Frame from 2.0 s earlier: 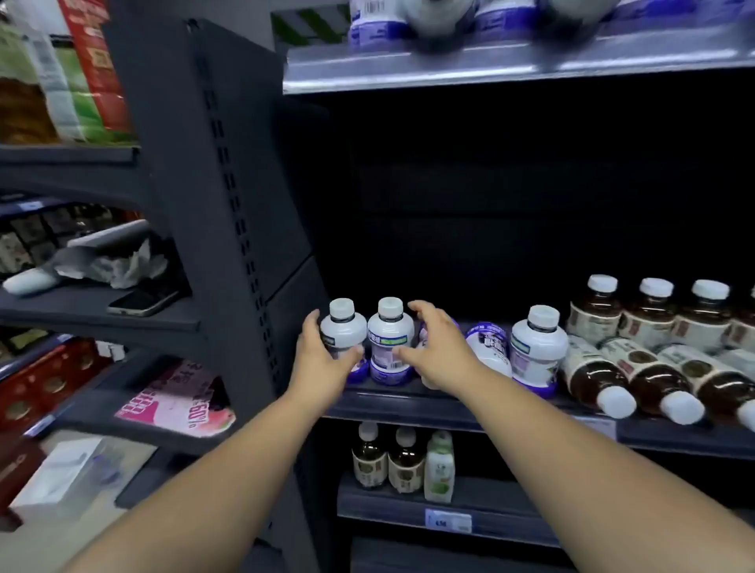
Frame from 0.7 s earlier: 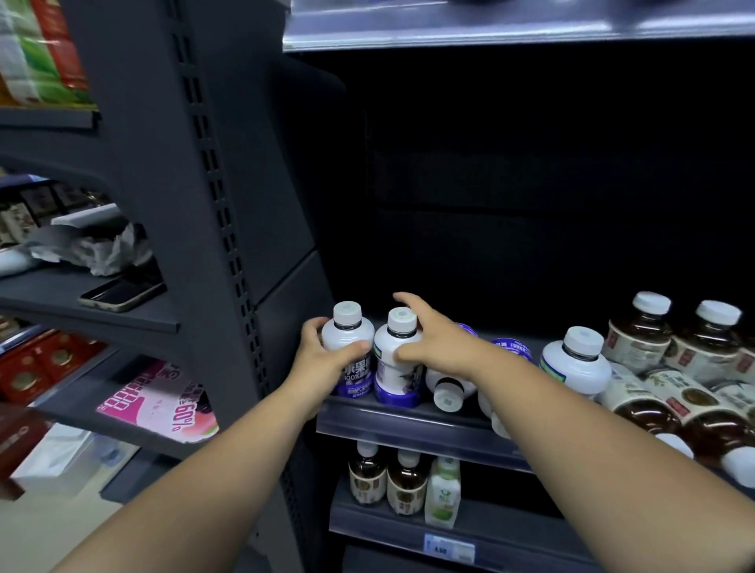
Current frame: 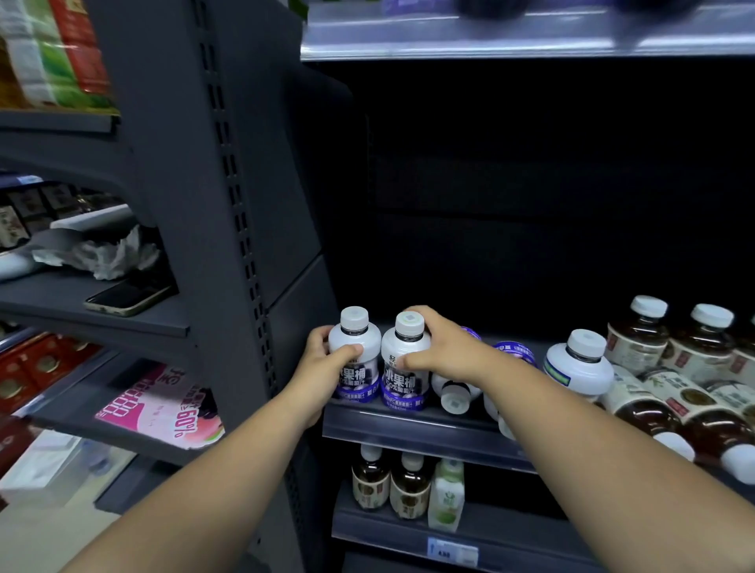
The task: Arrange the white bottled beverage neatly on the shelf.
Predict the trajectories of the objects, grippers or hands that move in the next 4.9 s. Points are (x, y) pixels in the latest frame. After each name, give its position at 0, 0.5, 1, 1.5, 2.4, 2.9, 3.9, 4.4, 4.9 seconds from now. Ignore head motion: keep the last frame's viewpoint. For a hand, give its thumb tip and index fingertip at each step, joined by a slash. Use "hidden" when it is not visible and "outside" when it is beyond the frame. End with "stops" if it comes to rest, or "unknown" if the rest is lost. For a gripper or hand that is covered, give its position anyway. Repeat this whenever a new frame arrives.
white bottle with purple label: (355, 354) (360, 357) (349, 339) stops
white bottle with purple label: (458, 380) (458, 380) (458, 380) (454, 369) (454, 373) (465, 375) (459, 373) (474, 338) (474, 338)
white bottle with purple label: (578, 369) (578, 369) (578, 369) (578, 369) (578, 369) (578, 369) (578, 369) (578, 388) (580, 387)
left hand: (358, 347)/(344, 330) (380, 328)/(352, 284) (429, 334)/(426, 308) (420, 329)/(423, 304) (416, 335)/(416, 312) (487, 341)/(482, 316) (474, 338)/(470, 319) (518, 343)/(511, 310) (533, 346)/(531, 323)
right hand: (395, 362)/(400, 323) (407, 370)/(420, 325) (434, 410)/(472, 391) (445, 395)/(470, 383) (458, 332)/(452, 316) (499, 422)/(533, 429) (519, 346)/(503, 326) (571, 356)/(550, 325) (586, 356)/(569, 337)

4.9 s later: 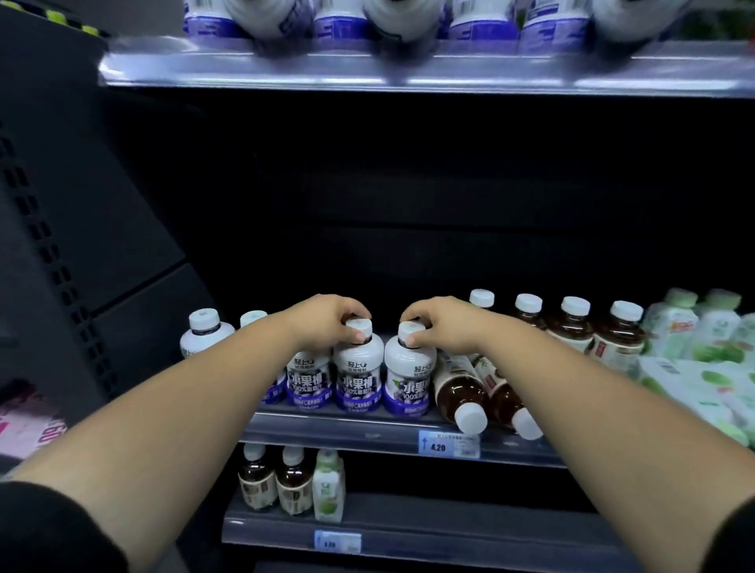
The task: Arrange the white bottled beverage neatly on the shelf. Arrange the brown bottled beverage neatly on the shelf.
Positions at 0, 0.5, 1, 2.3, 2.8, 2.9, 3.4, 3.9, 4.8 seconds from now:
white bottle with purple label: (359, 367) (355, 367) (358, 347) stops
brown tea bottle with white cap: (481, 301) (481, 301) (481, 301) (486, 322) (495, 319) stops
brown tea bottle with white cap: (528, 311) (528, 311) (528, 311) (513, 329) (518, 330) (520, 328) (532, 327) (549, 318) (549, 318)
left hand: (365, 336)/(370, 316) (359, 337)/(367, 318) (416, 329)/(421, 299) (479, 306)/(479, 293) (508, 303)/(505, 283) (518, 307)/(516, 290) (522, 304)/(518, 291) (579, 310)/(568, 289) (569, 311)/(561, 282)
right hand: (406, 342)/(400, 327) (397, 341)/(400, 327) (469, 332)/(476, 316) (514, 306)/(497, 293) (555, 314)/(556, 301) (560, 314)/(565, 309) (559, 314)/(550, 303) (603, 314)/(631, 313) (596, 315)/(590, 287)

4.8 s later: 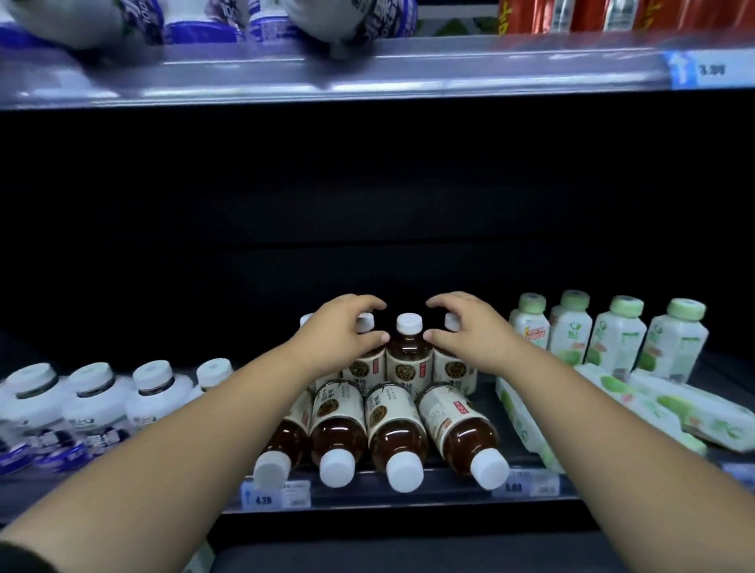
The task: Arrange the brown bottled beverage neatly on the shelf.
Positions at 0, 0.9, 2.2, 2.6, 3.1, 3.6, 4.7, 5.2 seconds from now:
brown tea bottle with white cap: (454, 358) (456, 340) stops
brown tea bottle with white cap: (283, 443) (284, 425) (293, 410) (299, 408) (310, 413) stops
brown tea bottle with white cap: (337, 429) (337, 427) (346, 409) (353, 406) (365, 408) stops
brown tea bottle with white cap: (398, 432) (398, 432) (398, 432) (398, 432) (398, 432) (433, 423) (412, 399) (406, 403)
brown tea bottle with white cap: (461, 432) (461, 432) (461, 432) (461, 432) (461, 432) (499, 427) (483, 403) (480, 404)
left hand: (388, 333)/(387, 301) (291, 457)/(260, 453) (303, 369)/(294, 348) (313, 362)/(296, 349) (337, 369)/(323, 338) (463, 464)/(447, 473) (432, 367)/(450, 348) (437, 367)/(450, 355)
right hand: (425, 333)/(426, 302) (314, 457)/(340, 463) (335, 377)/(331, 357) (352, 372)/(334, 352) (392, 384)/(396, 336) (499, 463)/(532, 449) (486, 375)/(485, 353) (480, 375)/(485, 357)

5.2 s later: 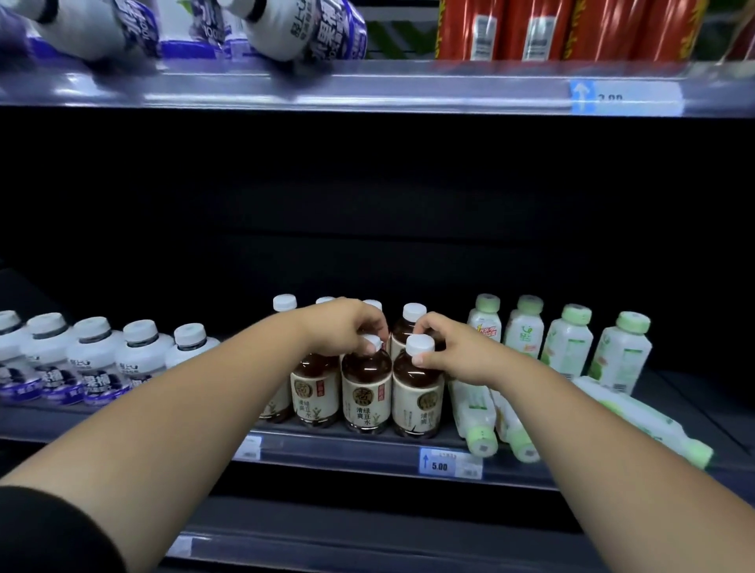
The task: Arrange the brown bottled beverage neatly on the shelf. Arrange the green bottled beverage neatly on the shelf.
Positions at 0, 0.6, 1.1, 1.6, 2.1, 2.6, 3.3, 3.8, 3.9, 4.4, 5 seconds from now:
brown tea bottle with white cap: (372, 308) (372, 308) (372, 308) (361, 322) (363, 327) hidden hidden hidden hidden hidden (365, 321)
brown tea bottle with white cap: (367, 385) (412, 376) stops
left hand: (375, 348)/(388, 339) (291, 315)/(308, 292) (285, 322)/(301, 308) (358, 323)/(375, 300) (373, 331)/(385, 313) (458, 318)/(462, 296) (497, 314)/(488, 297) (482, 311)/(479, 299) (483, 312)/(480, 299) (559, 316)/(565, 293) (582, 313)/(576, 281)
right hand: (412, 359)/(418, 343) (338, 307)/(333, 287) (313, 322)/(313, 307) (408, 324)/(404, 305) (405, 323)/(399, 307) (507, 318)/(501, 300) (525, 310)/(511, 288) (508, 311)/(491, 293) (508, 311)/(491, 294) (599, 324)/(585, 298) (600, 329)/(595, 303)

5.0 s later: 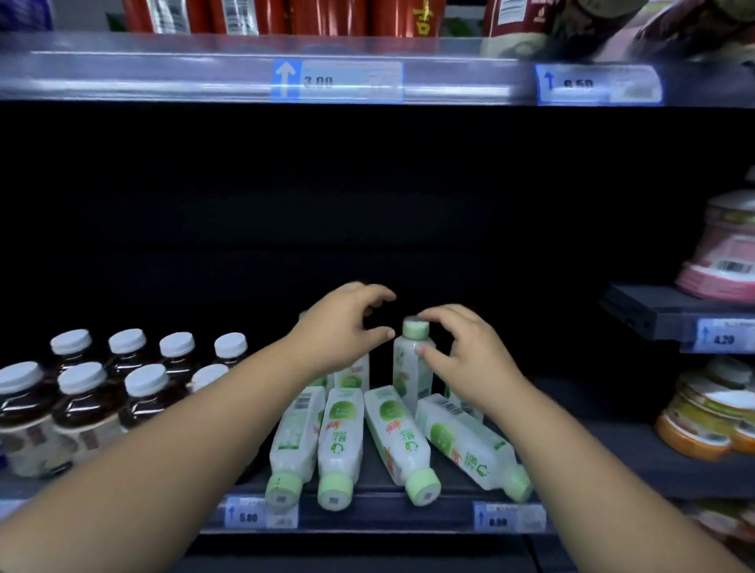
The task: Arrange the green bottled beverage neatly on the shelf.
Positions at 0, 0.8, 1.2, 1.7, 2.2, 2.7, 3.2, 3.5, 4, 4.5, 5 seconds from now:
pale bottle with green cap: (290, 350) (290, 350) (290, 350) (290, 350) (290, 350) (290, 350) (310, 342) (296, 350) stops
pale bottle with green cap: (350, 373) (350, 373) (350, 373) (350, 373) (350, 373) (350, 373) (349, 343) (340, 351) stops
pale bottle with green cap: (296, 442) (295, 439) (282, 442) (295, 423) (286, 430) stops
pale bottle with green cap: (341, 443) (338, 441) (339, 447) (350, 427) (332, 432) stops
left hand: (394, 331)/(395, 293) (301, 491)/(277, 478) (280, 476)/(254, 463) (299, 369)/(303, 360) (298, 388)/(302, 363) (305, 363)/(301, 352) (315, 328)/(324, 304) (300, 350)/(312, 332) (315, 325)/(320, 304) (424, 447)/(419, 426) (458, 485)/(417, 477)
right hand: (418, 348)/(417, 317) (305, 489)/(341, 484) (314, 464)/(349, 473) (336, 377)/(340, 355) (327, 382)/(320, 373) (329, 339)/(331, 336) (341, 320)/(344, 305) (336, 339)/(330, 329) (350, 347)/(353, 320) (480, 459)/(494, 419) (471, 498)/(503, 476)

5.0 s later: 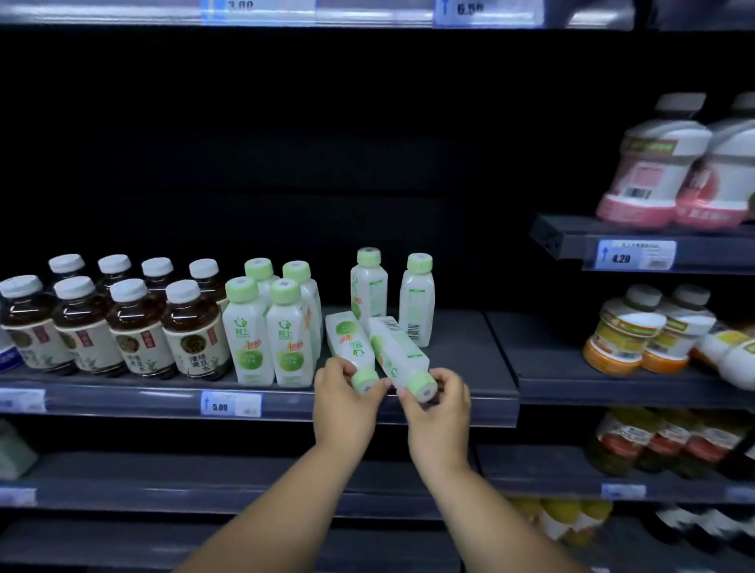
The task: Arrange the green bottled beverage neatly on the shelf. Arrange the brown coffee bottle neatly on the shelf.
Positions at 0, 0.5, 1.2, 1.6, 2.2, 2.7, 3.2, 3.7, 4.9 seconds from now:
pale bottle with green cap: (368, 285) (368, 285) (368, 285) (368, 285) (366, 276) (345, 275) (333, 277) (329, 273) hidden
pale bottle with green cap: (416, 299) (416, 299) (416, 299) (416, 299) (415, 299) (409, 296) (371, 283) (367, 278) hidden
pale bottle with green cap: (352, 348) (358, 338) (353, 338) (332, 336) (333, 338) (333, 338) (333, 338) (333, 338) hidden
pale bottle with green cap: (400, 356) (418, 339) (398, 338) (373, 338) (374, 339) (374, 339) (374, 339) (374, 339) hidden
left hand: (390, 381)/(356, 374) (364, 313)/(360, 291) (346, 302)/(367, 284) (329, 304)/(350, 284) (366, 259)/(385, 245) (353, 264)/(356, 258) (341, 277)/(345, 270) (343, 262)/(345, 246) outside
right hand: (400, 391)/(426, 374) (424, 306)/(437, 284) (394, 297)/(394, 287) (366, 298)/(363, 285) (414, 268)/(408, 247) (403, 259)/(406, 249) (363, 274)/(362, 267) (359, 266)/(358, 254) outside

